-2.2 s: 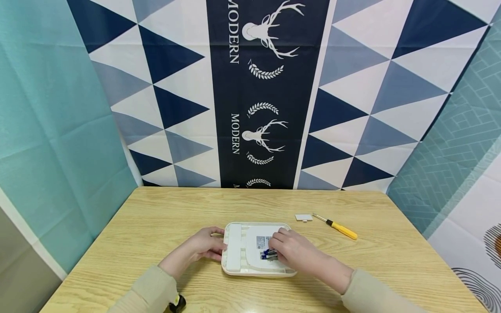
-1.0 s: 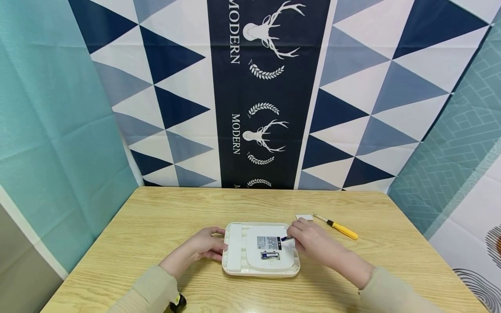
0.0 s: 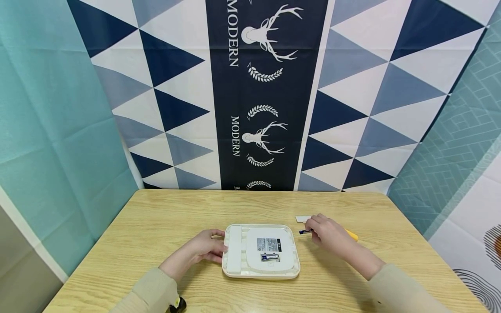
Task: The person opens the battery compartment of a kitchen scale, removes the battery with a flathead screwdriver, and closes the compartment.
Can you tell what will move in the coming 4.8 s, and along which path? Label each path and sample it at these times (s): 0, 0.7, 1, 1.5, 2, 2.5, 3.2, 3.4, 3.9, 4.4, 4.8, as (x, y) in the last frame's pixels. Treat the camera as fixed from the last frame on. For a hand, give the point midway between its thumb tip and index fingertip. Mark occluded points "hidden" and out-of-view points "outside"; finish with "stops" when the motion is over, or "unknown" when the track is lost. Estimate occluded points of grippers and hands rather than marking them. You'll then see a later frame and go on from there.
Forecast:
right hand: (319, 232) (322, 232) (321, 233) (318, 232) (317, 232) (319, 231) (312, 230) (307, 230) (297, 237) (288, 247) (281, 251)

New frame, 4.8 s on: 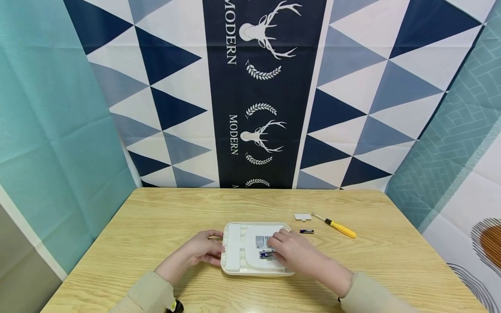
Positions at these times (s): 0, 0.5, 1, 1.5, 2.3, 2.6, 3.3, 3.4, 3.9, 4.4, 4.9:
small dark blue battery: (267, 254) (265, 255) (263, 255) (263, 255) (268, 252) (274, 250) (288, 243) (290, 243) (298, 241) (303, 241) (306, 240)
right hand: (280, 250) (274, 254) (271, 254) (273, 253) (277, 252) (283, 248) (299, 244) (301, 243) (309, 241) (315, 241) (315, 239)

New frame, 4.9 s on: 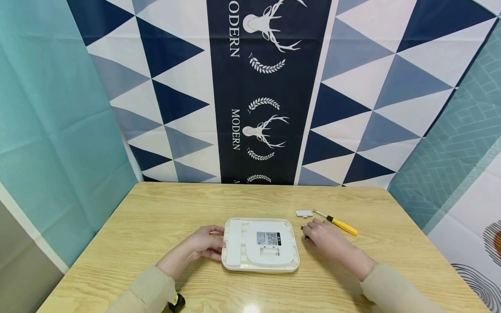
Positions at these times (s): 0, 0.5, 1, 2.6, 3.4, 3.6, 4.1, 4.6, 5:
white plastic battery cover: (305, 213) (305, 213) (305, 213) (299, 213) hidden hidden hidden (299, 225) (293, 233)
right hand: (317, 237) (315, 235) (317, 229) (313, 218) (313, 215) (312, 213) (311, 213) (305, 216) (297, 225)

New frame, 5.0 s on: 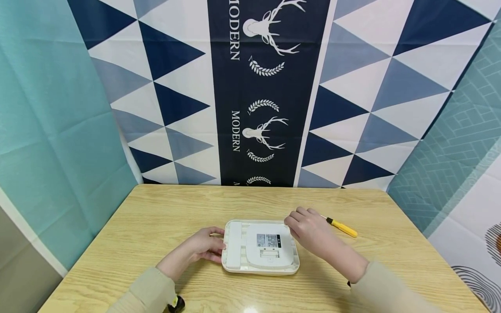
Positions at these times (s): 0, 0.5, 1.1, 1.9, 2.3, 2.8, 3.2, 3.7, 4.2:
white plastic battery cover: (293, 232) (282, 240) (273, 251) (268, 252) stops
right hand: (297, 225) (289, 234) (282, 246) (277, 253) (276, 257) (277, 259) (278, 260) (278, 260) (283, 257)

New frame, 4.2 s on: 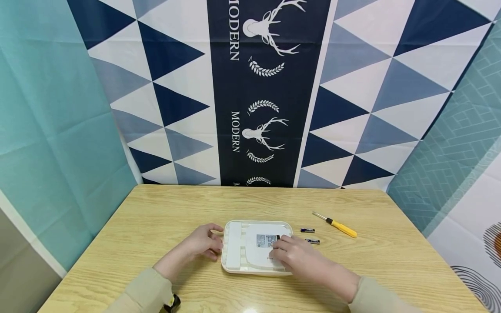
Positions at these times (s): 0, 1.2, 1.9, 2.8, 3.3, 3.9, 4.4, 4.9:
white and yellow kitchen scale: (260, 248) (261, 248) (261, 248) (261, 246) (261, 239) (260, 227) (262, 220) (260, 218)
white plastic battery cover: (267, 254) (270, 255) (270, 255) (269, 251) (268, 241) hidden hidden hidden
left hand: (232, 238) (234, 243) (238, 247) (235, 242) (233, 234) (230, 220) (230, 213) (227, 210)
right hand: (283, 258) (302, 252) (302, 249) (303, 247) (301, 243) (306, 231) (309, 225) (311, 222)

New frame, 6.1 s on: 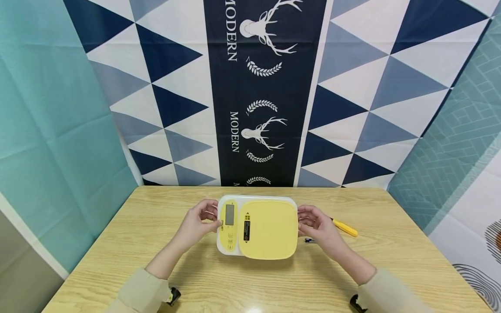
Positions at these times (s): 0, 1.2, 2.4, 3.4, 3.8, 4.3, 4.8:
white and yellow kitchen scale: (258, 227) (258, 240) (259, 244) stops
left hand: (229, 215) (232, 230) (234, 235) (232, 231) (236, 225) stops
right hand: (305, 218) (300, 228) (299, 235) (301, 241) (308, 247) (304, 255) (299, 258)

